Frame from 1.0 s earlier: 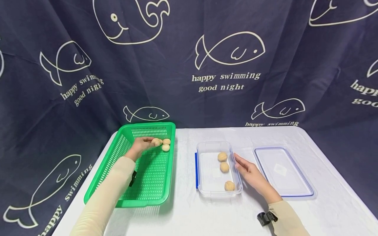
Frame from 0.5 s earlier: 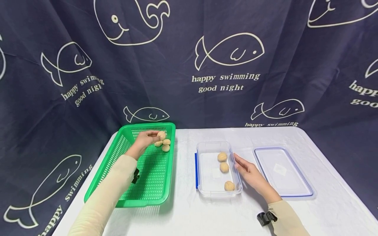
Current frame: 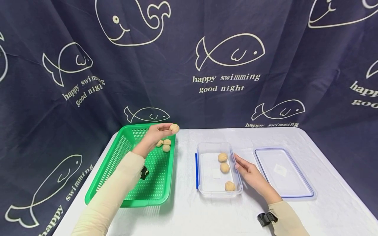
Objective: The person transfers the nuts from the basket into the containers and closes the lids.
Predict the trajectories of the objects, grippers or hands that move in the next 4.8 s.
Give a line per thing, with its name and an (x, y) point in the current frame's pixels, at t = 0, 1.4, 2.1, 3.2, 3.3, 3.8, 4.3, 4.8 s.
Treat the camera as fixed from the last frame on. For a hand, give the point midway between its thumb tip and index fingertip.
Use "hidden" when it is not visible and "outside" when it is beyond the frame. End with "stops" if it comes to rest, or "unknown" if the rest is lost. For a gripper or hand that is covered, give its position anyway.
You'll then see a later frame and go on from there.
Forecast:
tan walnut: (174, 128) (222, 140) (226, 162) (207, 183) stops
left hand: (177, 128) (225, 141) (231, 162) (219, 139) (213, 133) (178, 121) (159, 128) (157, 138)

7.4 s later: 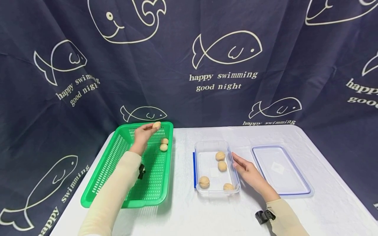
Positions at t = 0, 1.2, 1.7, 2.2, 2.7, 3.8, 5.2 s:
tan walnut: (157, 125) (207, 130) (222, 145) (224, 161) (227, 179) stops
left hand: (160, 126) (211, 130) (226, 145) (229, 161) (227, 164) (189, 122) (165, 145)

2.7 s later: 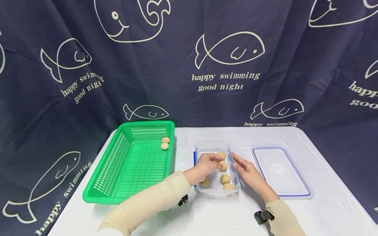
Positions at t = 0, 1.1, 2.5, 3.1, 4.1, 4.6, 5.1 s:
pale walnut: (165, 146) (165, 146) (165, 146) (164, 146) (162, 142) (160, 136) (167, 127)
left hand: (227, 164) (190, 121) (166, 144) (169, 146) (165, 142) (163, 136) (170, 127)

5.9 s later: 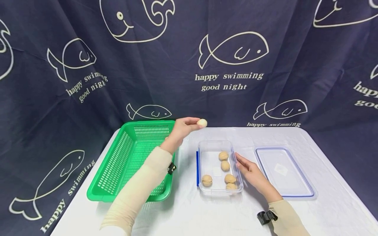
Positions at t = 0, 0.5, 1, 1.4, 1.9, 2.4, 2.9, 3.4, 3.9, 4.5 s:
pale walnut: (202, 123) (214, 136) (216, 147) (220, 153) (223, 157) (220, 159) stops
left hand: (205, 123) (218, 136) (220, 148) (224, 155) (225, 156) (221, 141) (197, 118) (172, 122) (168, 133) (170, 140)

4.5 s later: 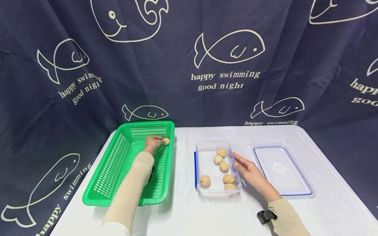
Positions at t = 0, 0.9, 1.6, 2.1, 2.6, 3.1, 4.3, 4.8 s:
tan walnut: (165, 141) (165, 143) (166, 143) (165, 142) (165, 136) (168, 131) (214, 153) (217, 165)
left hand: (167, 141) (168, 143) (168, 143) (169, 142) (169, 136) (172, 130) (219, 154) (221, 167)

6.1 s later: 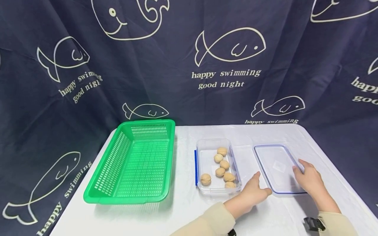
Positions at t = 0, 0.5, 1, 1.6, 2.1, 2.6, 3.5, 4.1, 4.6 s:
clear plastic lid with blue rim: (282, 168) (282, 169) (274, 163) (247, 146) (224, 138) (218, 132) (221, 151) (220, 162) (219, 163)
left hand: (270, 183) (279, 186) (273, 181) (247, 166) (214, 155) (202, 146) (199, 149) (202, 155) (202, 154)

